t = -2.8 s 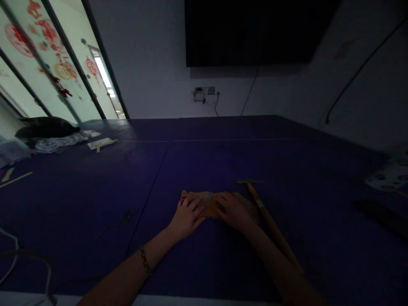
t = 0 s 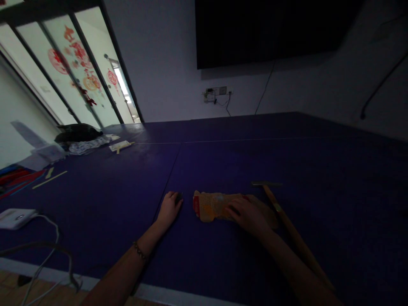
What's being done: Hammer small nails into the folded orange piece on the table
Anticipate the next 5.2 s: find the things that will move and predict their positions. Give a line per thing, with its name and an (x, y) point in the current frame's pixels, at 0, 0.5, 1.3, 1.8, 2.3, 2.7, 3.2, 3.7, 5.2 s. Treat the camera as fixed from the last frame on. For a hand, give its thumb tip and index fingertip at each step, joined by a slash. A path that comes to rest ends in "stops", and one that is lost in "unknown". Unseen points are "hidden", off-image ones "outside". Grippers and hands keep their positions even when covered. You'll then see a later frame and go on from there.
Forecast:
single small nail: hidden hidden hidden hidden hidden (169, 194) (212, 224) (209, 228) (208, 204)
left hand: (181, 200)/(181, 195) (172, 227)/(179, 197) (177, 210)/(178, 195) (171, 206)/(172, 209) (168, 204)/(170, 208) (169, 196)/(169, 200) (215, 235)/(211, 233) (212, 233)/(212, 234) (207, 204)/(208, 206)
right hand: (228, 209)/(227, 211) (228, 209)/(229, 212) (228, 209)/(228, 211) (229, 206)/(229, 211) (229, 207)/(229, 212) (232, 204)/(229, 204) (216, 227)/(213, 231) (211, 234)/(212, 240) (223, 213)/(217, 211)

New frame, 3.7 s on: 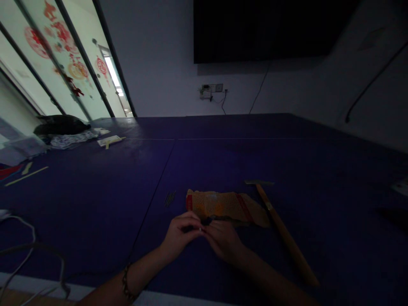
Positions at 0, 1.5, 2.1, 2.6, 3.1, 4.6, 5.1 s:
single small nail: (202, 228) (201, 203) stops
left hand: (205, 233)/(204, 234) (200, 203)/(201, 204) (201, 203)/(202, 205) stops
right hand: (204, 234)/(204, 239) (216, 211)/(210, 209) (216, 212)/(210, 209) (218, 209)/(213, 205) (287, 241)/(292, 248) unknown

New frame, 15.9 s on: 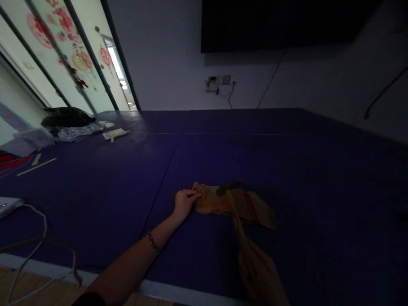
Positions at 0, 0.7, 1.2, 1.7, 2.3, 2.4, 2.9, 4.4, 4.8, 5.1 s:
wooden-handled hammer: (239, 228) (237, 228) (240, 228) (230, 229) (230, 228) (230, 223) (216, 228) (220, 227) (218, 229) (232, 226)
right hand: (244, 248)/(236, 237) (240, 246)/(236, 237) (246, 251)/(244, 240) (234, 248)/(229, 237) (236, 248)/(234, 237) (235, 246)/(232, 234) (222, 254)/(218, 239) (222, 250)/(218, 237) (222, 251)/(215, 239) (235, 245)/(231, 235)

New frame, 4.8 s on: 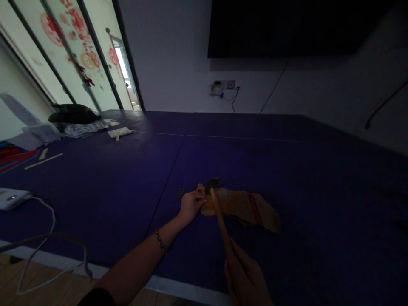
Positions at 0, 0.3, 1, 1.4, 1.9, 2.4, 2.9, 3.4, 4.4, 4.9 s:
wooden-handled hammer: (222, 229) (236, 227) (240, 230) (240, 230) (239, 231) (239, 230) (239, 231) (240, 231) (241, 230) (222, 225)
single small nail: (206, 199) (205, 199) (191, 189) (195, 188) (200, 188) (201, 187) (199, 190) (203, 194) (204, 196) (206, 197)
left hand: (206, 201)/(207, 202) (205, 203)/(206, 201) (190, 191)/(191, 189) (190, 195)/(194, 195) (199, 192)/(201, 189) (201, 188)/(200, 194) (200, 192)/(201, 195) (202, 194)/(202, 201) (204, 197)/(204, 204) (206, 198)/(208, 203)
right hand: (228, 250)/(220, 239) (240, 245)/(235, 236) (243, 243)/(237, 237) (242, 244)/(237, 236) (242, 242)/(234, 237) (242, 243)/(236, 236) (242, 243)/(235, 236) (243, 244)/(235, 237) (246, 251)/(241, 240) (227, 248)/(222, 236)

